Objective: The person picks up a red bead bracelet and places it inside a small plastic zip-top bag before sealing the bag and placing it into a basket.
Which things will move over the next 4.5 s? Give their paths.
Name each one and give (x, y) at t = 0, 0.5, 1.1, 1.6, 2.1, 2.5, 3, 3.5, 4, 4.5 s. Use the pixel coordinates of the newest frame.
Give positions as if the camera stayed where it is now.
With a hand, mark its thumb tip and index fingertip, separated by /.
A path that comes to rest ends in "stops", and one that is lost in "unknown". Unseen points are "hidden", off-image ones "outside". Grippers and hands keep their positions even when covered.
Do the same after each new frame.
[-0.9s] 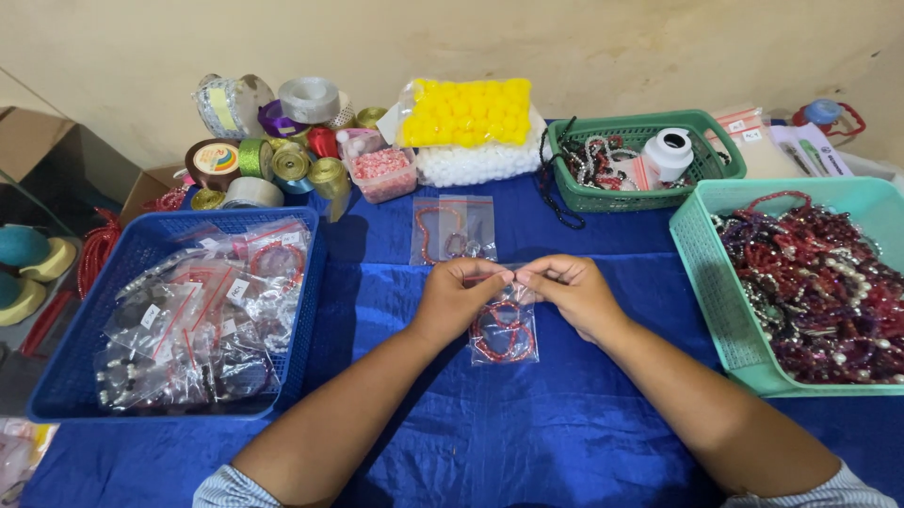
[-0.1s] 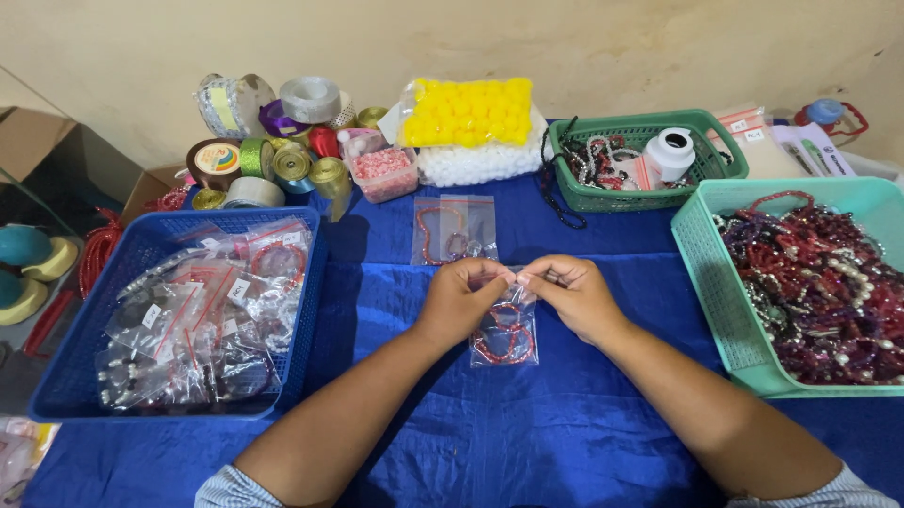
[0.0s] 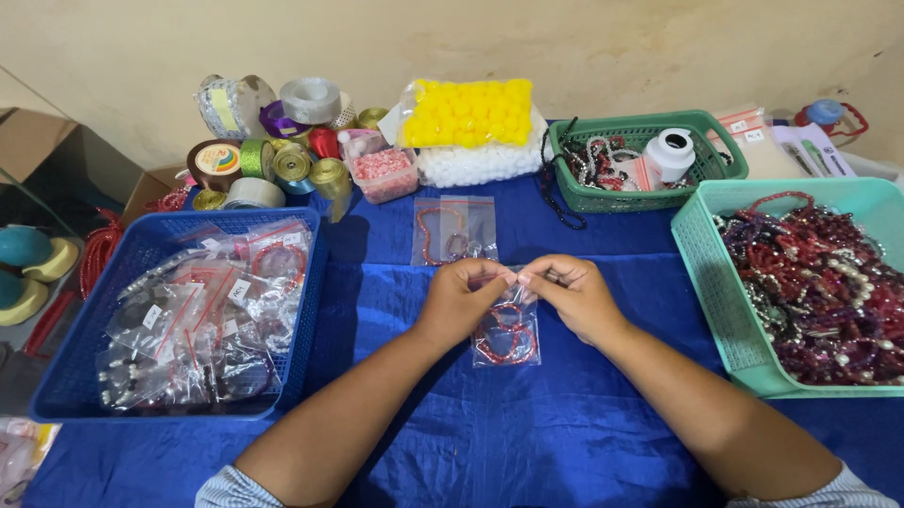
small clear zip-top bag with red bead bracelet: (506, 323) (525, 314) (528, 320) (516, 314) (515, 319) (512, 308) (510, 305) (520, 279) (496, 232) (488, 226)
left hand: (509, 281)/(513, 277) (503, 274)/(507, 274) (509, 282)/(511, 284) (507, 279)/(504, 275) (509, 284)/(512, 281) (499, 270)/(498, 268) (492, 266)/(494, 269) (507, 291)/(502, 253) (479, 246)/(465, 211) (468, 238)/(469, 206)
right hand: (528, 279)/(522, 277) (528, 280)/(524, 268) (525, 283)/(521, 279) (529, 276)/(521, 272) (524, 282)/(519, 281) (535, 270)/(527, 266) (537, 267)/(527, 263) (559, 249)/(544, 245) (524, 247)/(535, 234) (504, 228)/(502, 214)

